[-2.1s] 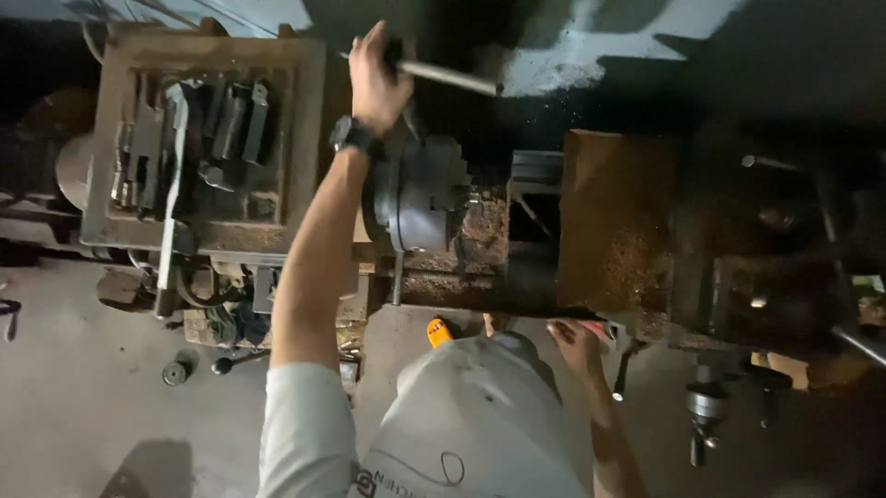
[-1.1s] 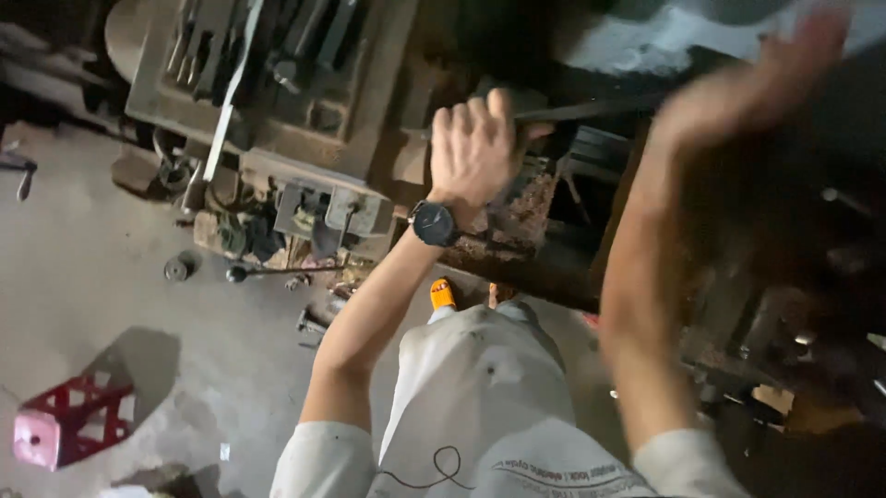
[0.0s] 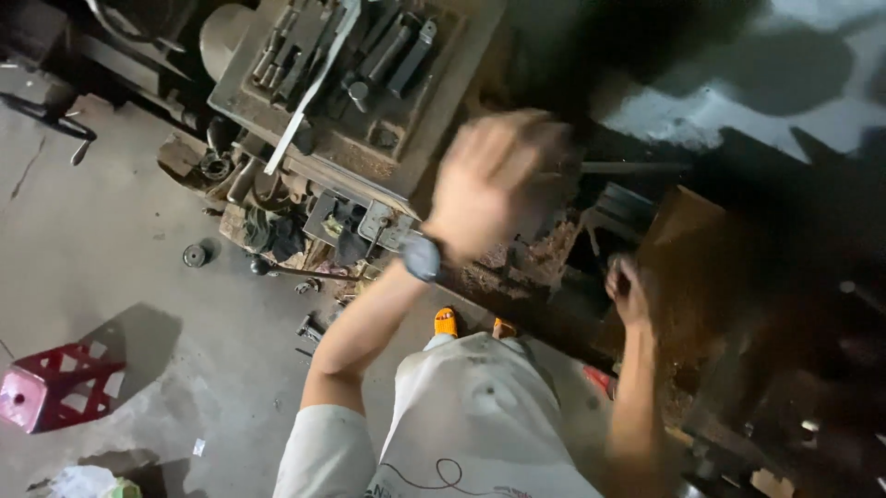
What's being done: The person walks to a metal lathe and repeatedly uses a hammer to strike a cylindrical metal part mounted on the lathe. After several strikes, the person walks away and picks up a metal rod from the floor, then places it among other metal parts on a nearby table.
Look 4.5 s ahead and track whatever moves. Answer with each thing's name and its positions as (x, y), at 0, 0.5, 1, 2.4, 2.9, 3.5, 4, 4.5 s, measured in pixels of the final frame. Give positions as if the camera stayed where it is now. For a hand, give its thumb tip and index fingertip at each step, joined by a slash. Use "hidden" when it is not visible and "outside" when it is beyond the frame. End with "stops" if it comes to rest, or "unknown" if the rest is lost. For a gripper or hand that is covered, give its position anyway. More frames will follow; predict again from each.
T-handle chuck key: (592, 169) (592, 169) (592, 169) (484, 159) (489, 176) (509, 148) (476, 234) (456, 285)
short shiny metal cylinder: (622, 281) (478, 302) (343, 329) (569, 207) stops
left hand: (546, 149)/(543, 134) (354, 114)/(342, 78) (352, 334)/(346, 320) (463, 170)/(468, 153) (590, 65)/(569, 86) (567, 65)/(554, 44) (551, 197)/(565, 186) (469, 287)/(461, 283)
right hand: (623, 260)/(615, 277) (481, 305)/(474, 294) (353, 97)/(362, 83) (581, 207)/(581, 202) (609, 204)/(603, 195) (579, 208)/(542, 210) (591, 342)/(575, 345) (580, 393)/(581, 396)

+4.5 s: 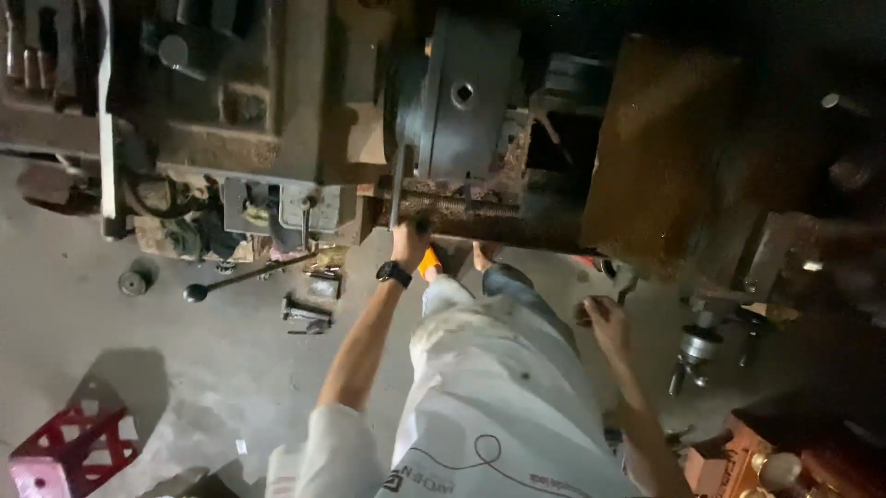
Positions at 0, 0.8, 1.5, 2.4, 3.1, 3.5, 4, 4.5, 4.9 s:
dark strip of emery cloth: hidden hidden hidden (554, 150) (504, 149) (502, 145) (500, 148) (497, 159) (499, 159)
small switch lever: (306, 224) (304, 224) (302, 224) (330, 220) stops
left hand: (433, 230)/(423, 229) (415, 248)/(417, 248) (308, 237)/(307, 249) (542, 165)/(549, 168) (525, 145)/(532, 136) (517, 145)/(522, 138) (519, 147)/(529, 136) (477, 231)/(483, 232) (396, 260)/(403, 256)
right hand: (580, 301)/(581, 302) (379, 153)/(370, 144) outside (564, 133)/(576, 118) (525, 128)/(533, 103) (524, 123)/(530, 107) (527, 129)/(533, 113) (531, 126)/(540, 124) (535, 126)/(543, 124)

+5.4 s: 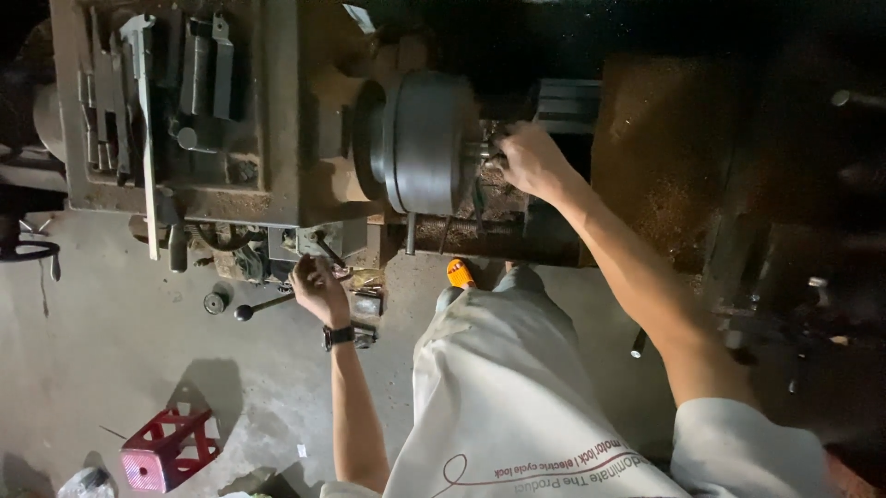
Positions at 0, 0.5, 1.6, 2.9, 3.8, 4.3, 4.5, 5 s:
T-handle chuck key: hidden hidden hidden (401, 300) (438, 120) (443, 122) (469, 129) (419, 129)
dark strip of emery cloth: (478, 191) (515, 170) hidden (135, 125) stops
left hand: (321, 257)/(310, 256) (315, 257)/(296, 241) (63, 96)/(49, 105) (390, 285)/(382, 291) (437, 123)/(396, 74) (395, 133)/(373, 114) (404, 143)/(376, 119) (421, 174)/(365, 147)
right hand: (497, 163)/(506, 158) (506, 193)/(517, 191) (491, 307)/(491, 292) (547, 283)/(551, 277) (538, 225)/(537, 226) (628, 159)/(634, 118) (535, 17)/outside (499, 168)/(502, 153)

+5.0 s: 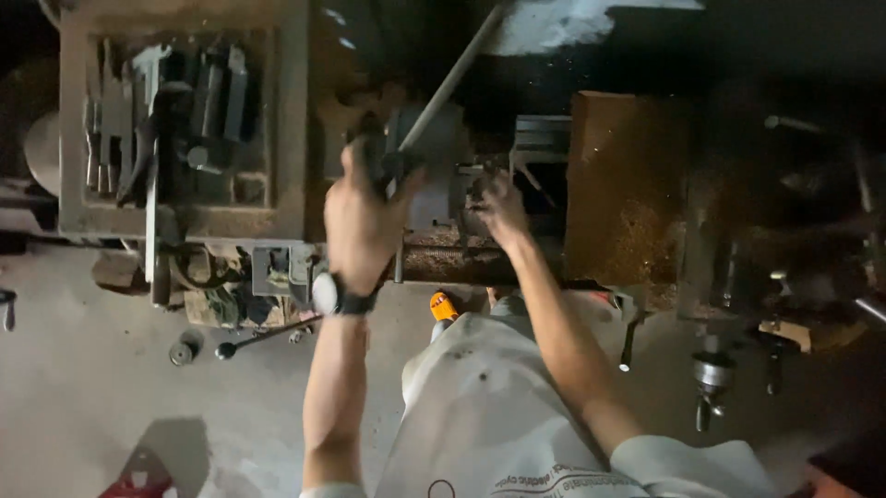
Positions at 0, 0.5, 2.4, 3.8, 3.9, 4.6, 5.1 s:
dark strip of emery cloth: (143, 145) (143, 145) (143, 145) (143, 145) (143, 145) outside (462, 130)
small switch lever: (302, 276) (302, 276) (302, 276) (302, 276) (302, 276) (302, 276) (323, 269)
left hand: (422, 169)/(369, 146) (366, 204)/(364, 185) unknown
right hand: (482, 184)/(484, 171) (507, 168)/(509, 163) (537, 172)/(513, 153) (385, 243)/(373, 230) (272, 196)/(247, 180) (327, 35)/(344, 35) (539, 230)/(548, 225)

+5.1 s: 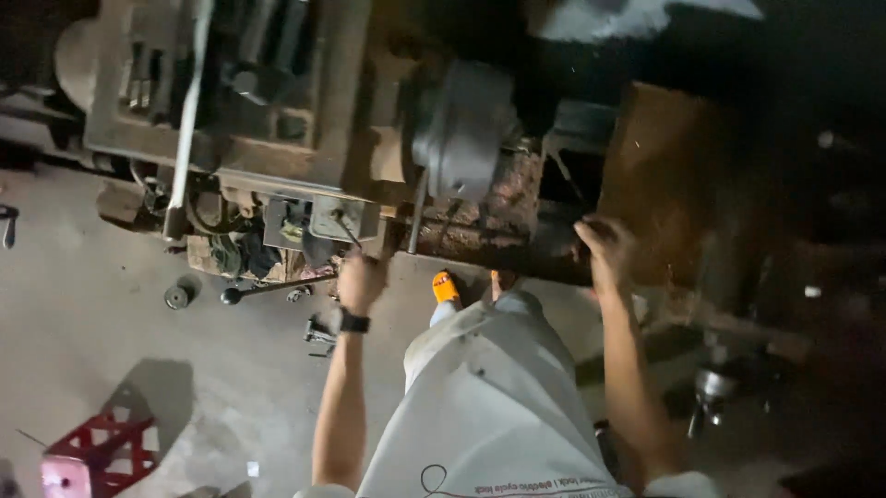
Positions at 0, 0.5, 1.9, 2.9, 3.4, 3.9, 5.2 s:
dark strip of emery cloth: (530, 109) (569, 186) (520, 176) (518, 180) (517, 184) (515, 184) hidden
left hand: (388, 249)/(384, 274) (585, 183)/(577, 201) (539, 169)/(547, 164) (457, 267)/(468, 266) (441, 271)/(449, 270) (366, 265)/(372, 268) (340, 255)/(336, 233)
right hand: (580, 225)/(589, 221) (559, 165)/(564, 160) (529, 162)/(538, 148) (532, 156)/(543, 151) (534, 159)/(543, 153) (535, 161)/(544, 155) (548, 198)/(564, 189)

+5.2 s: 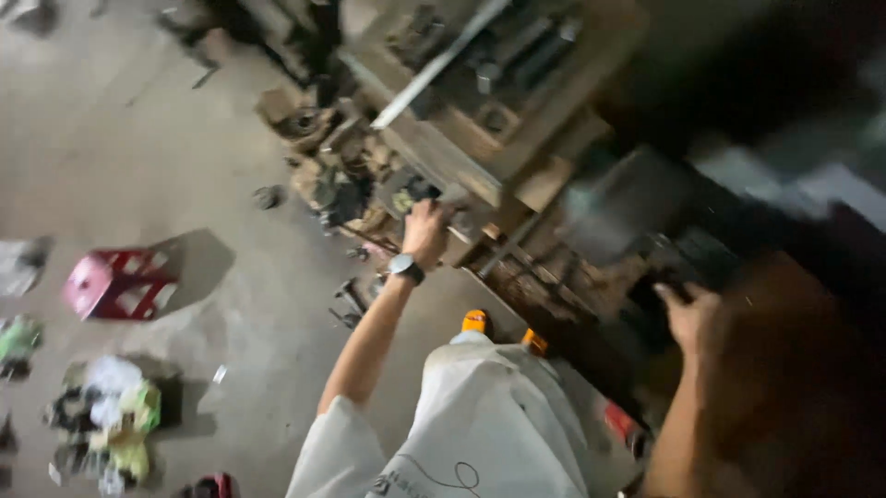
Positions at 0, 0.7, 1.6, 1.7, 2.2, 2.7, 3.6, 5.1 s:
T-handle chuck key: hidden hidden hidden hidden (522, 271) (580, 261) (756, 131) (699, 156)
short shiny metal cylinder: (654, 232) (654, 232) (654, 232) (654, 232) (654, 232) (654, 232) (654, 232) (719, 335)
left hand: (442, 228)/(450, 209) (571, 315)/(576, 309) (544, 287)/(537, 296) (541, 296)/(532, 290) (527, 279)/(514, 278) (610, 213)/(601, 215) (774, 148)/(777, 80) (668, 174)/(655, 156)
right hand: (653, 284)/(669, 287) (609, 374)/(613, 352) (583, 464)/(584, 459) (594, 489)/(592, 492) (630, 455)/(634, 459) (606, 371)/(612, 362) (678, 384)/(683, 376) (719, 344)/(760, 339)

